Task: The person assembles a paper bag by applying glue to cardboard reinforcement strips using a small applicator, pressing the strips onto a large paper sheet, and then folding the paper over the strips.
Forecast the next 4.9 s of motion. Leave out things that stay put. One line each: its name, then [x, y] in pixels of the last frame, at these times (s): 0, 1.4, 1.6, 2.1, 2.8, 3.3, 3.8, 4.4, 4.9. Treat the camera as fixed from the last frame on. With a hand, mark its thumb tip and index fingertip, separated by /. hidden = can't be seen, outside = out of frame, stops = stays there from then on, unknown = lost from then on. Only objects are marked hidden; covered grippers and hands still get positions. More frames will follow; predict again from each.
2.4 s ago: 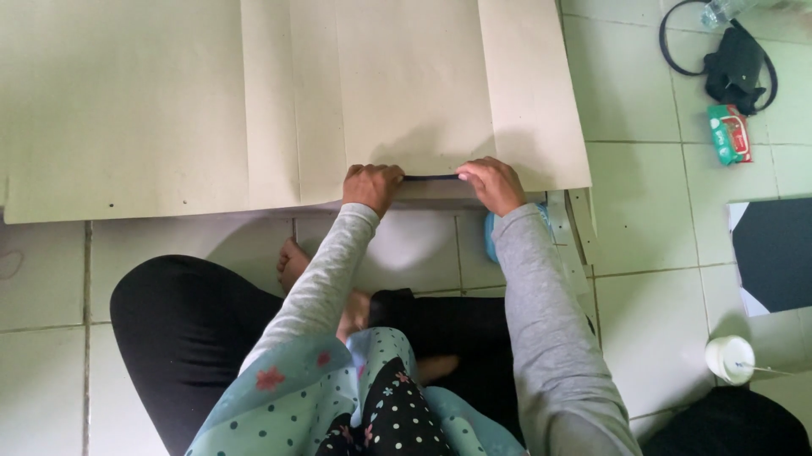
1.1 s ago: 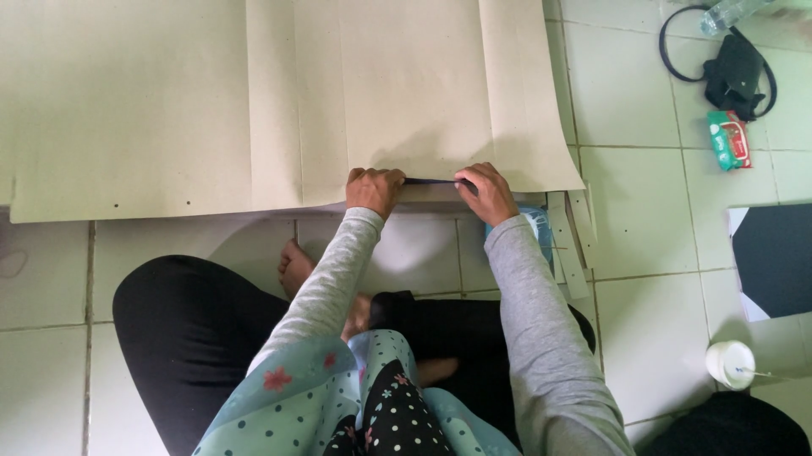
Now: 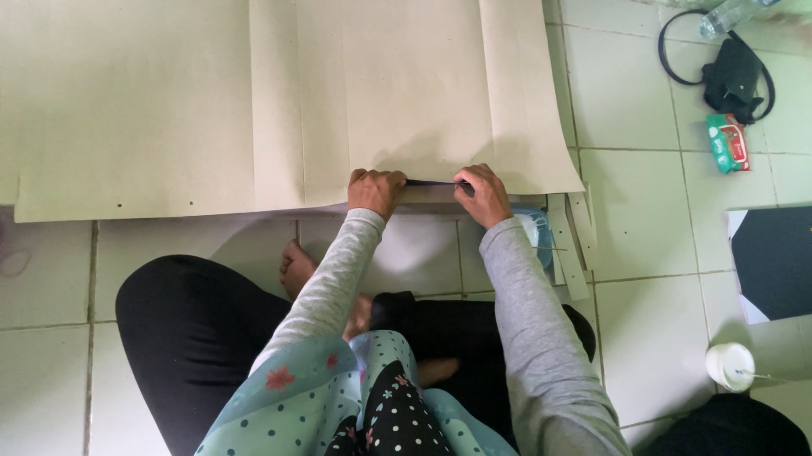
large tan paper sheet with navy POLO print: [297, 99] [296, 98] [295, 98] [293, 99] [353, 99] stops
white cardboard strip with two holes: [430, 181] [430, 182] [429, 182] [429, 194] [485, 187] stops
left hand: [399, 185]/[400, 186] [398, 184]/[400, 186] [398, 185]/[399, 187] [399, 202]/[401, 199] [397, 205]/[402, 202] [308, 209]/[313, 180] [333, 203]/[338, 181] [338, 210]/[335, 183] [403, 247]/[399, 246]
right hand: [457, 188]/[455, 184] [459, 188]/[457, 182] [458, 189]/[457, 184] [466, 199]/[457, 194] [458, 204]/[456, 198] [452, 204]/[447, 195] [481, 196]/[474, 194] [497, 201]/[492, 187] [623, 238]/[626, 230]

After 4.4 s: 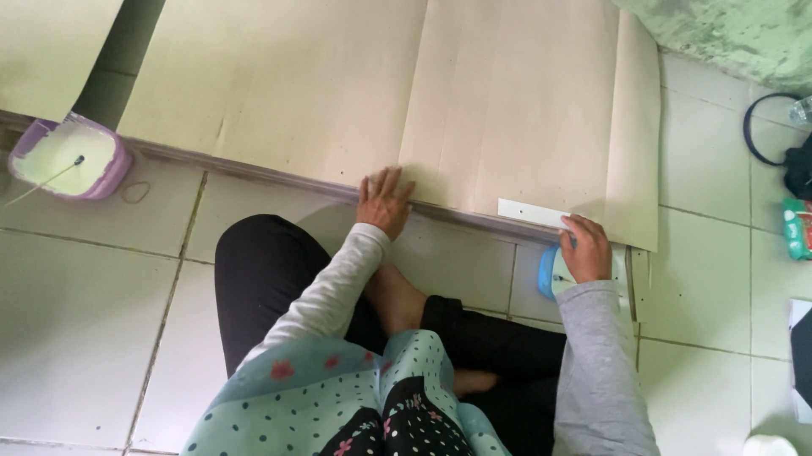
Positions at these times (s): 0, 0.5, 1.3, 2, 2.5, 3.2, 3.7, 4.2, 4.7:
white cardboard strip with two holes: hidden hidden [623, 284] [546, 259] [518, 256] [503, 250] [507, 251] [510, 253] [530, 252]
thin wooden glue applicator stick: hidden [607, 285] [607, 285] [608, 287] [596, 279] [585, 283] [583, 282] [576, 284] [624, 284]
left hand: [410, 208]/[413, 183] [463, 257]/[460, 255] [528, 289]/[534, 286] [547, 266]/[549, 243] [513, 257]/[520, 241] [496, 252]/[503, 244] [500, 251]/[501, 249] [508, 257]/[512, 254] [527, 261]/[535, 262]
right hand: [562, 234]/[562, 219] [686, 296]/[691, 289] [624, 305]/[629, 306] [635, 282]/[644, 277] [601, 282]/[606, 275] [576, 279]/[575, 277] [573, 278]/[576, 278] [571, 277]/[573, 280] [630, 284]/[630, 289]

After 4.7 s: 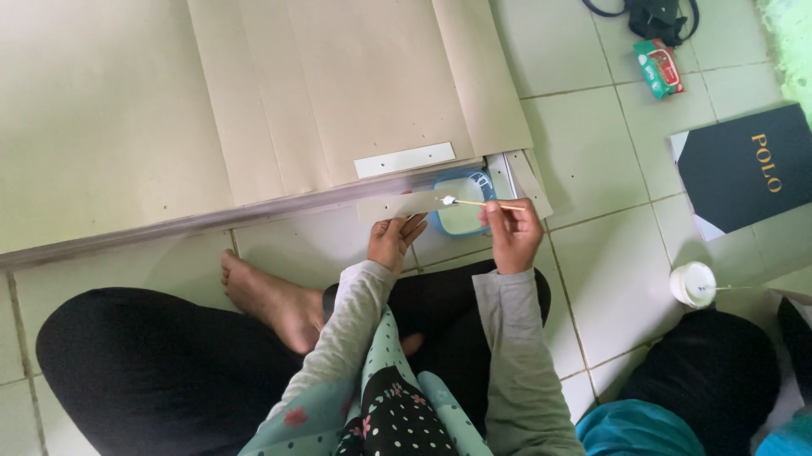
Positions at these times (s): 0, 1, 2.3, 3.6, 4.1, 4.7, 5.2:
large tan paper sheet with navy POLO print: [246, 96] [246, 96] [246, 96] [246, 96] [246, 96] [246, 96] [251, 66]
white cardboard strip with two holes: [406, 205] [429, 203] [424, 202] [257, 183] [140, 186] [145, 177] [130, 184]
thin wooden glue applicator stick: [483, 204] [460, 211] [490, 201] hidden [410, 232] stops
left hand: [406, 216]/[416, 213] [426, 214]/[438, 215] [416, 210]/[429, 209] [177, 241]/[164, 212] [40, 235]/[30, 247] [25, 224]/[21, 232] [133, 203]/[142, 213]
right hand: [490, 201]/[493, 205] [462, 209]/[465, 212] [496, 199]/[499, 203] [308, 219]/[301, 190] [193, 196]/[172, 179] [193, 192]/[177, 174] [183, 195]/[167, 182]

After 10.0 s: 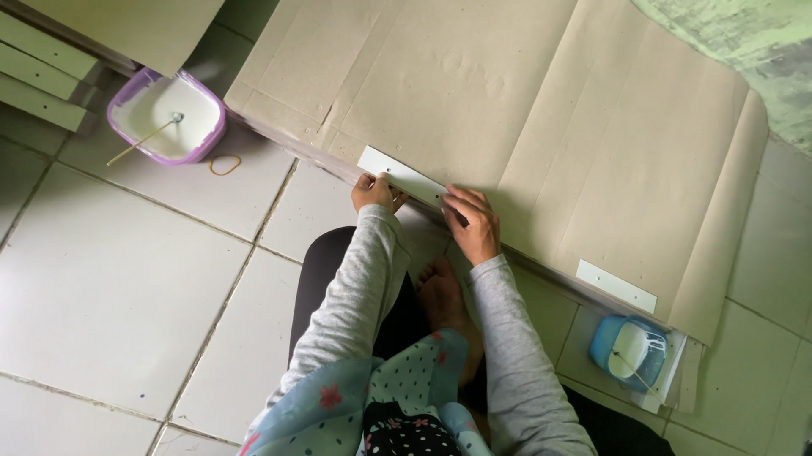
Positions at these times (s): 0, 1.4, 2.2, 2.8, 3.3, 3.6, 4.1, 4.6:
left hand: [382, 176]/[382, 177] [387, 176]/[387, 176] [379, 178]/[351, 174] [380, 179]/[354, 177] [379, 178]/[353, 176] [398, 177]/[349, 178] [397, 175]/[348, 177] [407, 209]/[403, 175]
right hand: [441, 206]/[441, 196] [442, 211]/[427, 193] [447, 213]/[432, 196] [443, 208]/[447, 183] [441, 206]/[449, 175] [436, 208]/[434, 202] [401, 207]/[405, 176] [404, 212]/[405, 177]

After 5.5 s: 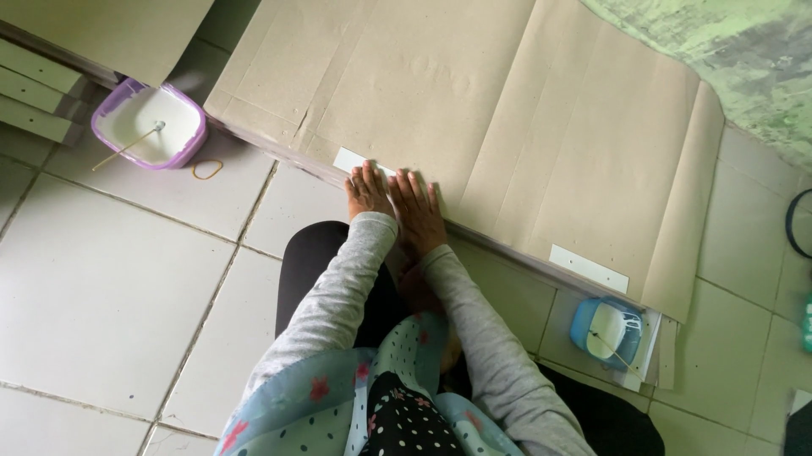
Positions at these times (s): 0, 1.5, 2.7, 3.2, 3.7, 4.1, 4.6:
large tan paper sheet with navy POLO print: [516, 124] [535, 120] [670, 156] [638, 163] [628, 161] [623, 162] [621, 165]
left hand: [385, 203]/[375, 173] [309, 137]/[297, 119] [655, 233]/[637, 208] [520, 215]/[513, 180] [514, 220]/[509, 187] [514, 222]/[510, 189] [490, 221]/[499, 195]
right hand: [395, 215]/[388, 179] [391, 202]/[393, 179] [579, 223]/[597, 205] [569, 248]/[579, 247] [569, 251]/[574, 252] [574, 258]/[584, 259] [573, 269]/[610, 263]

